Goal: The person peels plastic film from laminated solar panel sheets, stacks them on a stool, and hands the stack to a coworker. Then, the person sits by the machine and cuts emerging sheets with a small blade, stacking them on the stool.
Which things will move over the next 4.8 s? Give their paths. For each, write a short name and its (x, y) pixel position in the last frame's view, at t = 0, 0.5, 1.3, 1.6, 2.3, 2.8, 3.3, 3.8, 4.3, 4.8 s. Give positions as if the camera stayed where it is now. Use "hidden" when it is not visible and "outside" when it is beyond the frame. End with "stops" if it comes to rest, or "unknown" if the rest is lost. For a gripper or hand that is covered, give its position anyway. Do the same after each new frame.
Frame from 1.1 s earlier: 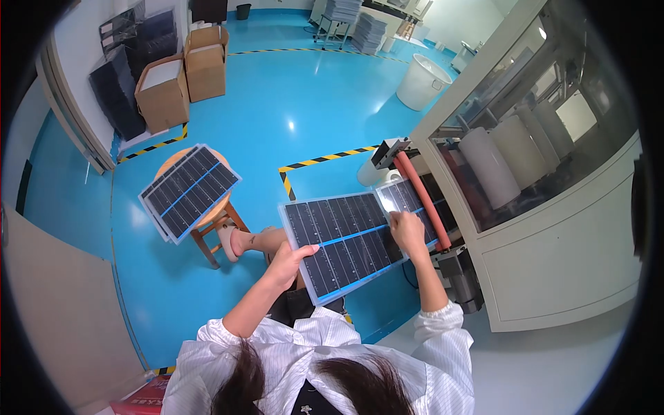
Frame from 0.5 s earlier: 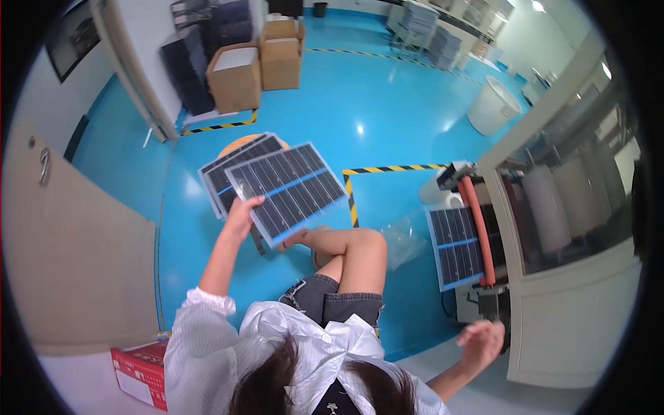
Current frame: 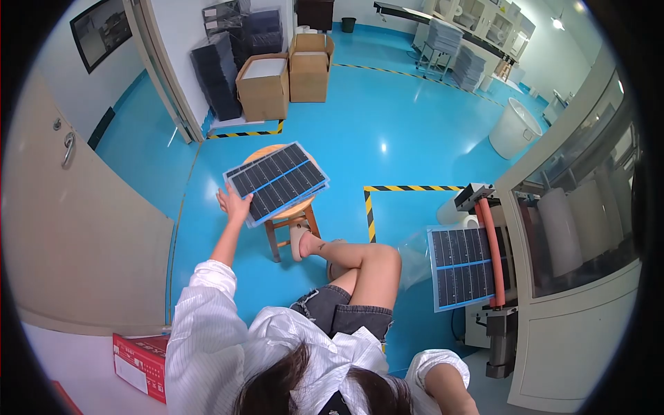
black solar panel sheet with blue stripe: (462, 266) (462, 266) (439, 264) (431, 264) (418, 270) (390, 274) (382, 273) (372, 274) (363, 275) (420, 294)
small metal blade: hidden hidden (399, 231) (389, 229) (411, 230) (425, 231) (444, 243) (424, 241) (410, 341) (448, 253)

